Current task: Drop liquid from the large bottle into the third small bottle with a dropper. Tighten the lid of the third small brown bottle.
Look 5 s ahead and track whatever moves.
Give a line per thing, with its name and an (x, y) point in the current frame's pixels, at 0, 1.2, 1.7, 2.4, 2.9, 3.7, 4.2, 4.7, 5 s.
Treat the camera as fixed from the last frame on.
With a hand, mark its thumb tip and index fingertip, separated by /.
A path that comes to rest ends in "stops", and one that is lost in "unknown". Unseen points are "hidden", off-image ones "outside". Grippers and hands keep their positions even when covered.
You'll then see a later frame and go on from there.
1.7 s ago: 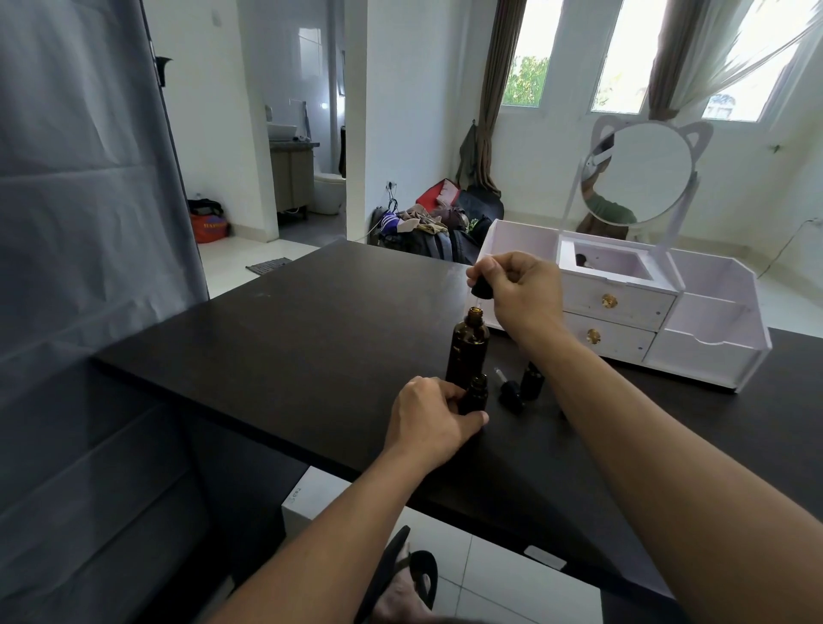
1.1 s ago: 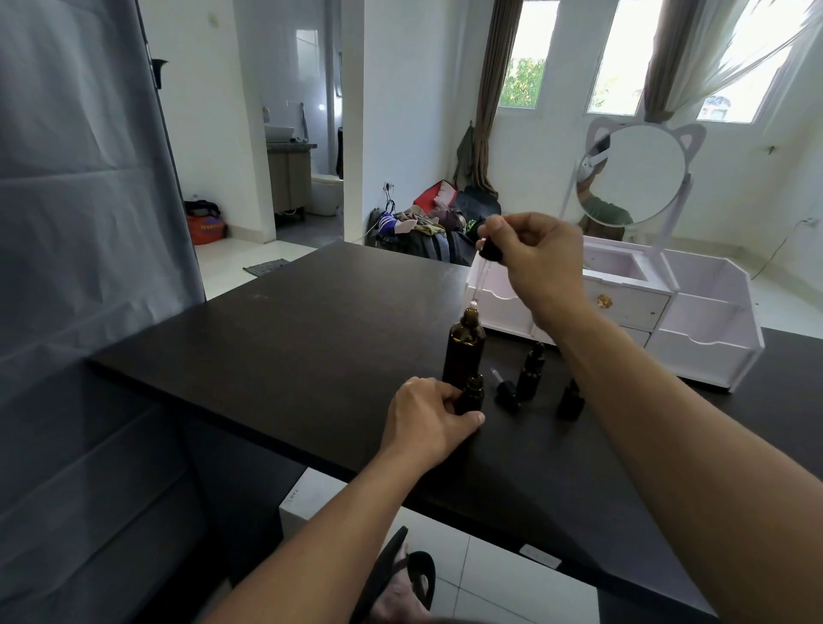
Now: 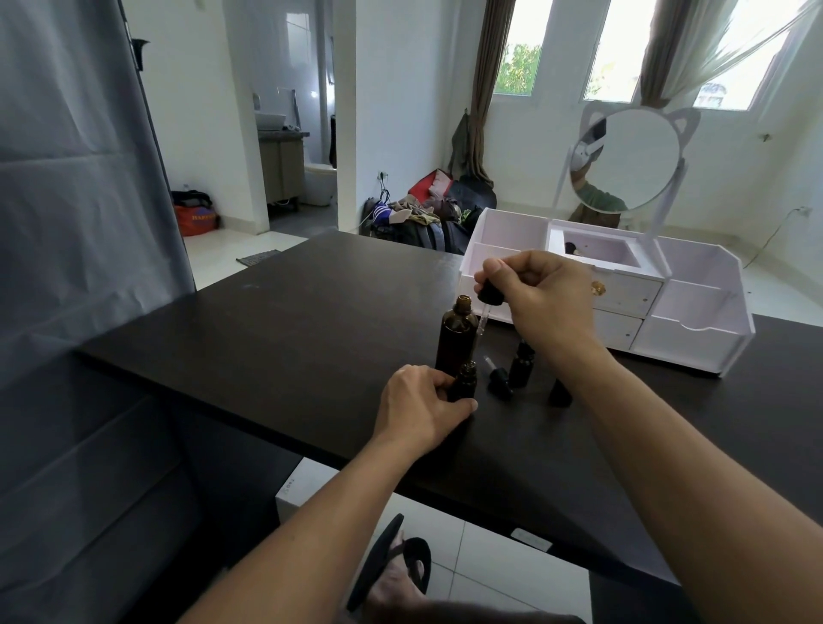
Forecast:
large black dropper cap: (492, 289) (492, 289) (504, 214) (466, 301) stops
small black dropper cap: (499, 385) (499, 385) (499, 385) (499, 385) (499, 385) (514, 346) (491, 337) (471, 359) (470, 360)
right hand: (485, 260)/(483, 270) (485, 259)/(484, 270) (503, 178)/(498, 189) (453, 275)/(456, 278) (489, 355)/(496, 351) (528, 337)/(509, 332) (503, 323)/(480, 318) (486, 352)/(457, 349) (480, 356)/(454, 350)

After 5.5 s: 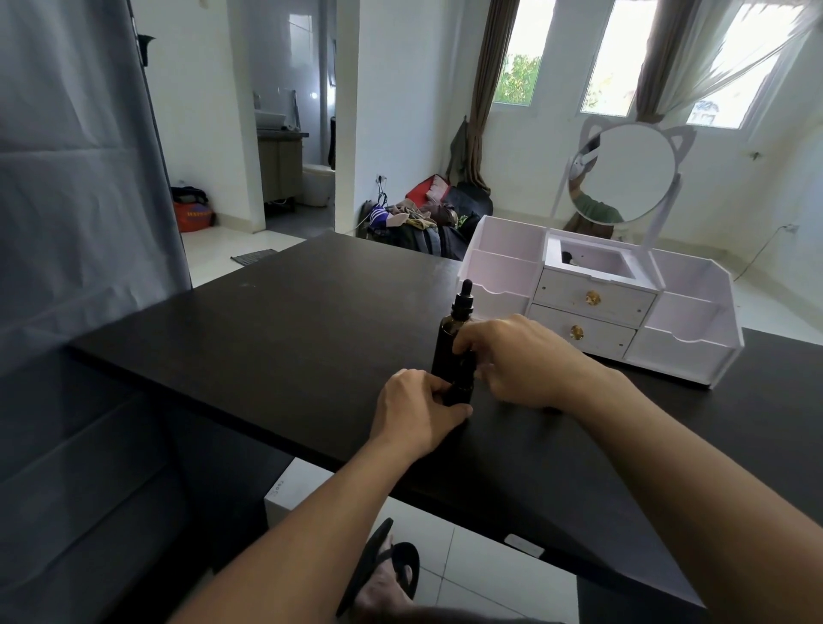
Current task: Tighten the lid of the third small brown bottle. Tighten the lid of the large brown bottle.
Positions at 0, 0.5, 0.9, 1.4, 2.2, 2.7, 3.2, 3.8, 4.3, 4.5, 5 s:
small brown glass bottle: (459, 392) (459, 393) (459, 392) (458, 393) (461, 397) (460, 398) (460, 397) (471, 398) (564, 423) (598, 425) (614, 413)
small black dropper cap: (468, 364) (468, 364) (467, 365) (467, 368) (471, 371) (470, 371) (469, 371) (481, 374) (581, 400) (618, 402) (634, 391)
left hand: (472, 401)/(455, 387) (471, 401)/(455, 388) (470, 400)/(454, 388) (471, 403)/(454, 389) (477, 407)/(461, 390) (478, 408)/(462, 390) (484, 408)/(463, 391) (487, 409)/(468, 389) (585, 438)/(560, 417) (619, 437)/(592, 423) (637, 421)/(597, 415)
right hand: (474, 368)/(453, 349) (461, 365)/(464, 349) (457, 367)/(464, 350) (474, 373)/(453, 355) (468, 374)/(458, 359) (465, 374)/(458, 355) (471, 388)/(471, 356) (537, 466)/(519, 417) (649, 475)/(639, 430) (692, 471)/(679, 432) (691, 469)/(681, 432)

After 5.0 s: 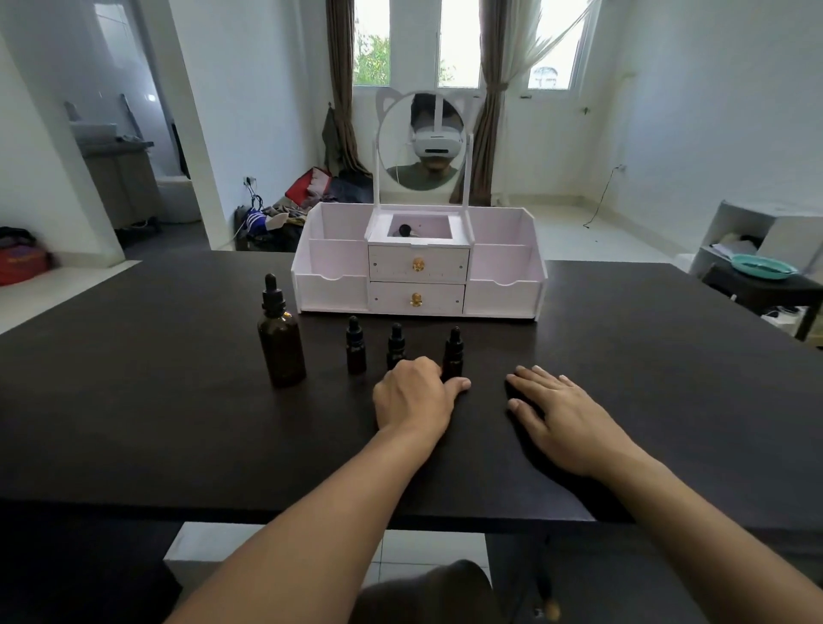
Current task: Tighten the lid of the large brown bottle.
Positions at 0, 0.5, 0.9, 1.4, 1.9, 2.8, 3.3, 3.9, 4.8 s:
left hand: (464, 368)/(436, 372) (439, 397)/(420, 379) (334, 391)/(308, 402) (306, 366)/(260, 333) (305, 367)/(287, 343) stops
right hand: (511, 397)/(505, 366) (508, 397)/(503, 367) (492, 369)/(483, 354) (403, 276)/(392, 266) (280, 294)/(257, 274) (286, 298)/(258, 290) (265, 298)/(270, 287) (255, 296)/(267, 290) (254, 302)/(250, 254)

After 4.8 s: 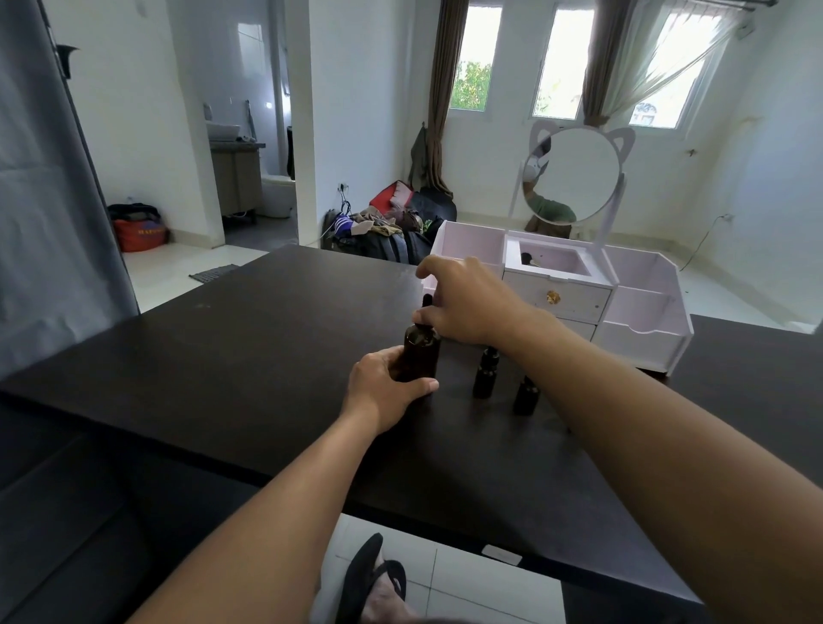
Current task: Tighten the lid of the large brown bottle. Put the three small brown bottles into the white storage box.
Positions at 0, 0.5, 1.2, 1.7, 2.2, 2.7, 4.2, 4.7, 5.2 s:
large brown glass bottle: (419, 355) (418, 357) (418, 358) (418, 360) (417, 360) (421, 360) (450, 334) (466, 315) (465, 318)
large black dropper cap: (426, 310) (425, 313) (425, 315) (424, 316) (424, 317) (427, 317) (456, 296) (472, 283) (471, 282)
left hand: (437, 381)/(422, 356) (437, 382)/(424, 356) (437, 387)/(418, 356) (434, 389)/(417, 346) (434, 389)/(419, 354) (444, 394)/(419, 361) (459, 361)/(440, 330) (468, 344)/(450, 326) (463, 345)/(445, 342)
right hand: (412, 312)/(412, 266) (425, 313)/(404, 270) (421, 316)/(405, 274) (422, 318)/(407, 279) (424, 318)/(418, 282) (431, 321)/(425, 287) (492, 438)/(474, 407) (497, 438)/(480, 423) (591, 395)/(616, 351)

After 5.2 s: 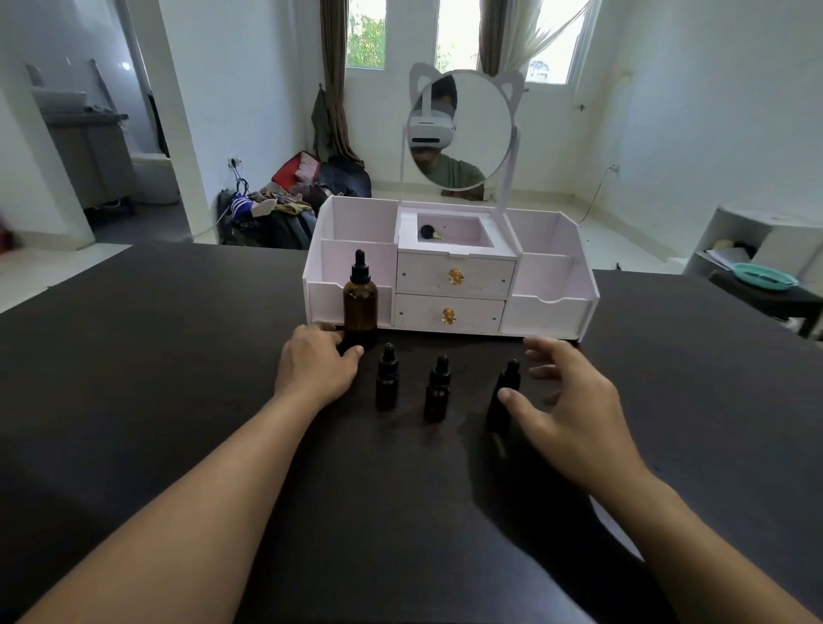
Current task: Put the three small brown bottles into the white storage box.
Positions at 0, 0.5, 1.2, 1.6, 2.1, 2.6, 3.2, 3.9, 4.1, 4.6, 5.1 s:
small brown glass bottle: (500, 408) (497, 313) (485, 235) (482, 239) stops
small black dropper cap: (509, 376) (513, 284) (491, 216) (485, 225) stops
small brown dropper bottle: (437, 390) (437, 390) (437, 390) (437, 390) (437, 390) (437, 390) (437, 390) (451, 270) (456, 207) (455, 221) (457, 229)
left hand: (362, 346)/(343, 343) (354, 345)/(342, 337) (351, 345)/(340, 332) (352, 344)/(341, 332) (353, 344)/(343, 333) (353, 343)/(343, 335) (354, 345)/(341, 327) stops
right hand: (502, 392)/(523, 337) (494, 294)/(499, 279) (478, 228)/(481, 214) (476, 236)/(481, 213) (478, 241)/(485, 207) (481, 243)/(487, 205) (456, 356)/(437, 320) (445, 257)/(446, 244) (453, 202)/(452, 193) (455, 214)/(455, 202) (450, 235)/(454, 224)

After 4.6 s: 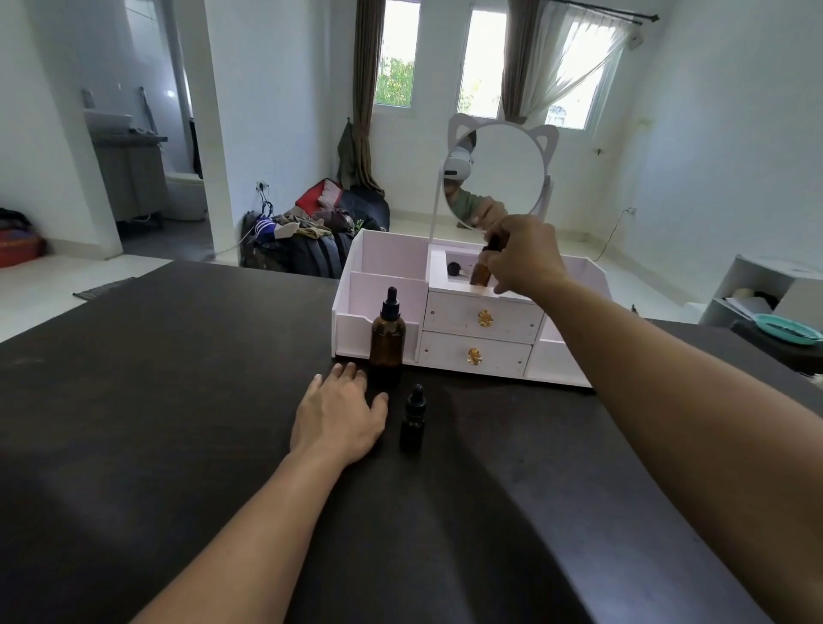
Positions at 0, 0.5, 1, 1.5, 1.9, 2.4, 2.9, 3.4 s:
small brown dropper bottle: (413, 418) (413, 418) (413, 418) (412, 420) (418, 403) (464, 249) (459, 271) (458, 271)
right hand: (487, 257)/(487, 245) (481, 276)/(485, 266) (502, 263)/(501, 246) (416, 416)/(401, 373) (424, 391)/(411, 374) (472, 235)/(467, 219) (455, 267)/(457, 253) (451, 273)/(461, 241)

